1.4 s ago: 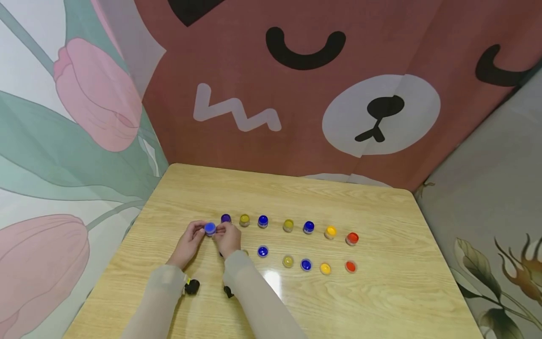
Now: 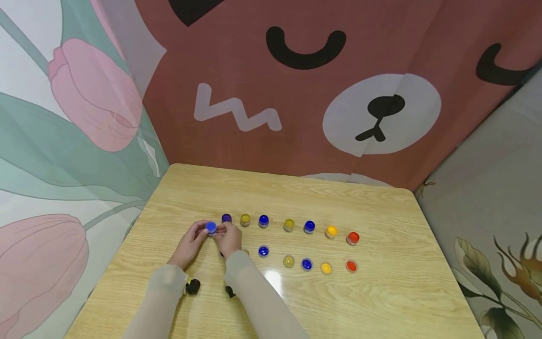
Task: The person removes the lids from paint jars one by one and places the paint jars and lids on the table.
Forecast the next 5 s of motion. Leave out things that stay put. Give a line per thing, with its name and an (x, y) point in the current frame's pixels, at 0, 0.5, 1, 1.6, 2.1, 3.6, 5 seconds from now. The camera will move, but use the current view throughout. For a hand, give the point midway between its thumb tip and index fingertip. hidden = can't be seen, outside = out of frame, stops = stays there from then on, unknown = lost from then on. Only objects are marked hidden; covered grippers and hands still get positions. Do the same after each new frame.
light blue jar lid: (211, 226) (211, 226) (211, 226) (212, 226) (212, 226) (200, 241) (209, 253)
left hand: (210, 225) (209, 225) (210, 225) (211, 226) (213, 230) (205, 239) (210, 253)

